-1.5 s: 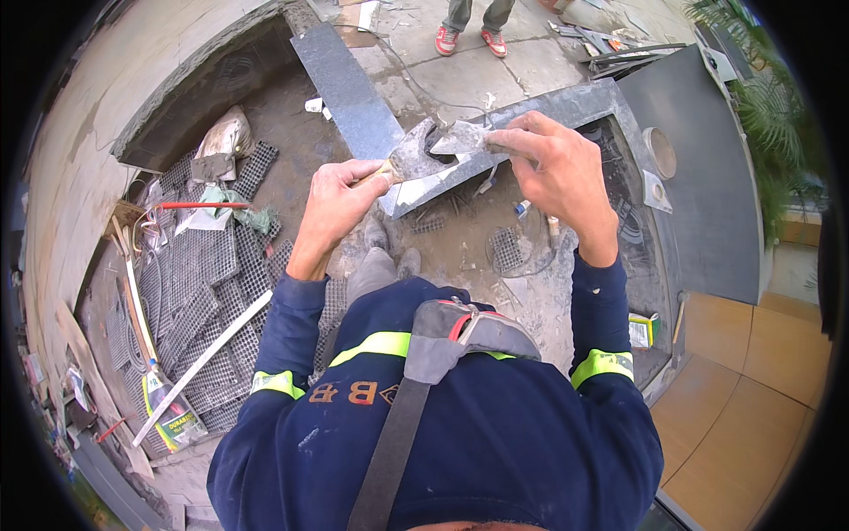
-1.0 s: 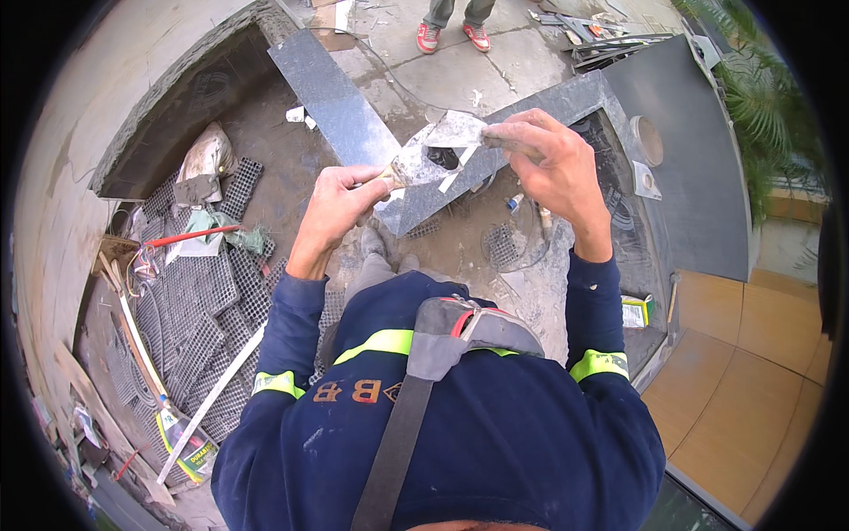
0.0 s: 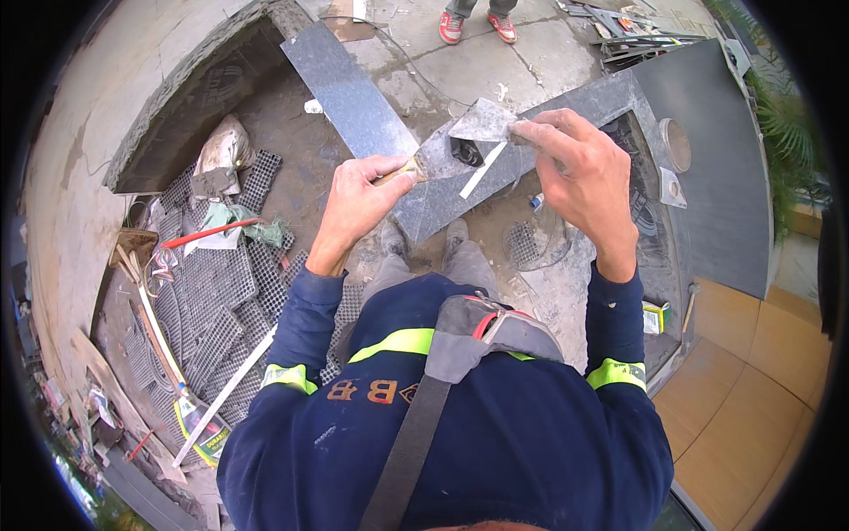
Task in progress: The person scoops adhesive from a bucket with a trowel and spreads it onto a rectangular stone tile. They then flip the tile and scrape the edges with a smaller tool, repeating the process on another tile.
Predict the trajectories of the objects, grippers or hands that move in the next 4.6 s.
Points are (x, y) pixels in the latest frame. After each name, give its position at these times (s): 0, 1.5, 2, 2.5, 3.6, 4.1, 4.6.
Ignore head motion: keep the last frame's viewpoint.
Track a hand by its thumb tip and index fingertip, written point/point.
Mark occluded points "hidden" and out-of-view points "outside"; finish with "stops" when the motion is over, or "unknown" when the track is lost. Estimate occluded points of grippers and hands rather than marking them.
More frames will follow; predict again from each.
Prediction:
wide putty knife with wooden handle: (430, 159) (526, 154) (509, 139) (460, 185) (441, 174) (439, 161) (409, 177)
narrow putty knife: (501, 126) (552, 148) (536, 140) (491, 183) (473, 178) (474, 161) (443, 167)
left hand: (408, 173)/(414, 159) (534, 162)/(523, 160) (505, 158)/(496, 148) (381, 97)/(368, 77) (330, 34)/(316, 25) (322, 29)/(311, 25) (407, 209)/(402, 200)
right hand: (549, 153)/(522, 137) (546, 153)/(539, 150) (516, 150)/(520, 148) (463, 192)/(469, 192) (443, 186)/(457, 184) (440, 171)/(454, 170) (418, 188)/(421, 186)

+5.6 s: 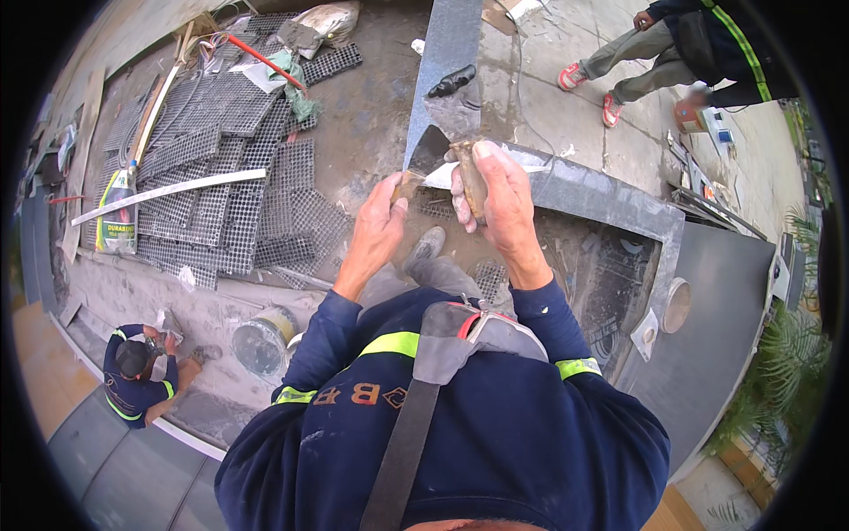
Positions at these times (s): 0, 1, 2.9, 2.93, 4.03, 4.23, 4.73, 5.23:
wide putty knife with wooden handle: (460, 137) (291, 226) (419, 206) (431, 210) (517, 202) (523, 216) (508, 183) (490, 148)
narrow putty knife: (415, 170) (382, 191) (493, 169) (501, 170) (570, 187) (579, 161) (588, 156) (520, 184)
left hand: (399, 198)/(399, 173) (302, 233)/(302, 206) (399, 214)/(395, 187) (406, 215)/(403, 187) (466, 209)/(468, 180) (465, 222)/(473, 191) (455, 189)/(460, 160) (458, 160)/(464, 150)
right hand: (480, 149)/(455, 161) (413, 212)/(383, 189) (525, 201)/(514, 173) (529, 202)/(520, 173) (592, 216)/(592, 189) (604, 189)/(603, 169) (603, 181)/(605, 157) (507, 179)/(503, 187)

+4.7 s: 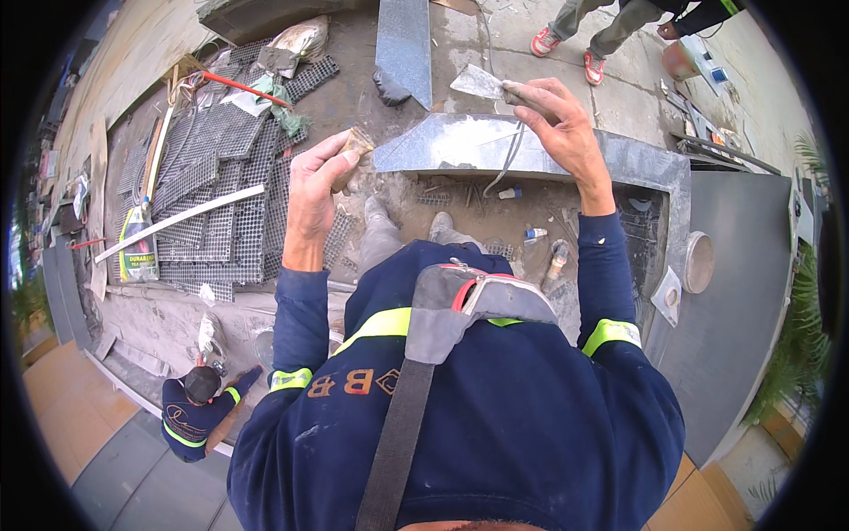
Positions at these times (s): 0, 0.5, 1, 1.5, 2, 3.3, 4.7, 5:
wide putty knife with wooden handle: (367, 130) (435, 122) (465, 132) (457, 133) stops
narrow putty knife: (499, 90) (482, 144) (486, 150) (498, 144) stops
left hand: (353, 154)/(363, 129) (414, 138)/(420, 129) (449, 143)/(453, 138) (443, 142)/(442, 133) (373, 52)/(364, 55) (394, 53)/(383, 58) stops
right hand: (519, 109)/(512, 83) (462, 145)/(463, 155) (473, 154)/(487, 160) (486, 153)/(505, 157) (404, 150)/(422, 185) (405, 125)/(415, 164) (437, 135)/(443, 149) (444, 137)/(450, 151)

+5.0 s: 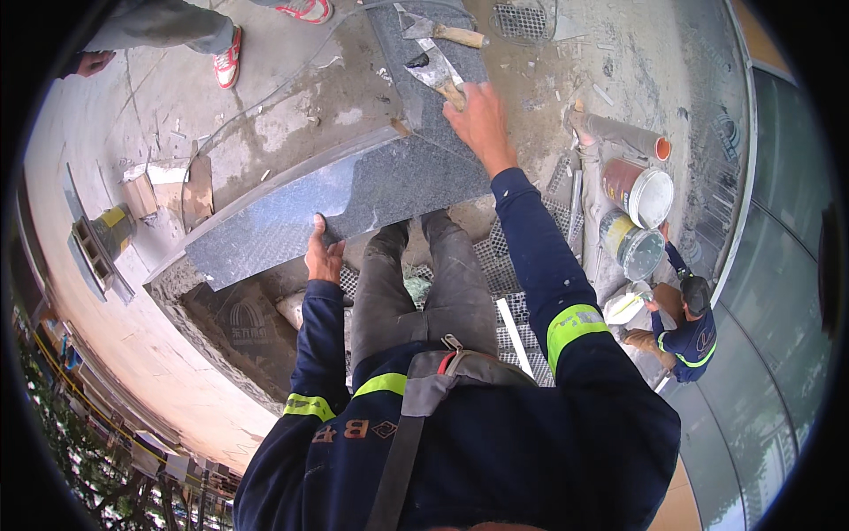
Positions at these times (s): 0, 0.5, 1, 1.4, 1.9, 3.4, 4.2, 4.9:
narrow putty knife: (442, 32) (436, 29) (452, 55) (451, 65) (451, 60) (491, 137) (434, 167) (428, 159)
right hand: (446, 104)/(463, 91) (455, 45)/(461, 26) (488, 75)/(465, 55) (480, 79)/(455, 65) (478, 74)/(453, 57) (503, 154)/(497, 135) (422, 190)/(430, 171) (420, 183)/(429, 164)

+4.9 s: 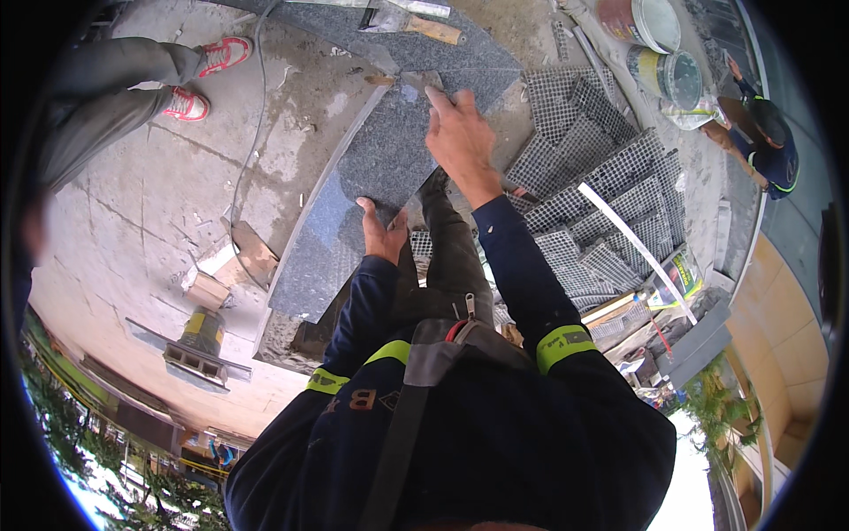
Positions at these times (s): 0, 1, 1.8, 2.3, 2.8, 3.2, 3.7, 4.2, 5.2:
narrow putty knife: (427, 90) (465, 98) (420, 97) (489, 81) (492, 82) (464, 94) (502, 102) (468, 109) (510, 84)
right hand: (435, 116)/(431, 95) (470, 124)/(465, 101) (415, 121)/(423, 98) (489, 110)/(488, 86) (482, 104)/(489, 86) (470, 121)/(472, 98) (508, 124)/(507, 100) (472, 126)/(472, 104) (508, 108)/(511, 90)

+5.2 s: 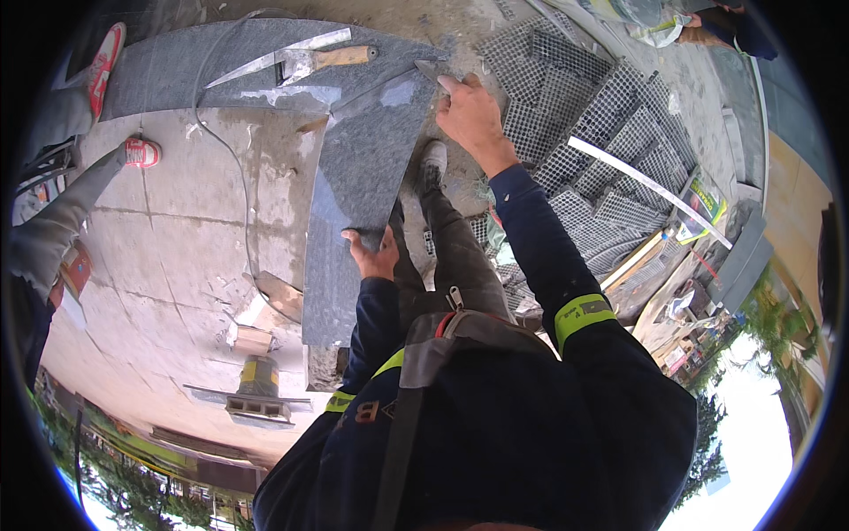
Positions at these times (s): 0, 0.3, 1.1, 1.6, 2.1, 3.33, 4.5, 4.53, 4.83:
narrow putty knife: (438, 76) (428, 93) (367, 110) (361, 114) (372, 106) (302, 81) (456, 100) (456, 94) (444, 72)
right hand: (445, 101)/(442, 81) (439, 111)/(434, 90) (368, 138)/(369, 117) (374, 141)/(365, 115) (374, 134)/(374, 109) (313, 93)/(314, 79) (466, 116)/(459, 93) (467, 115)/(460, 91) (452, 91)/(450, 72)

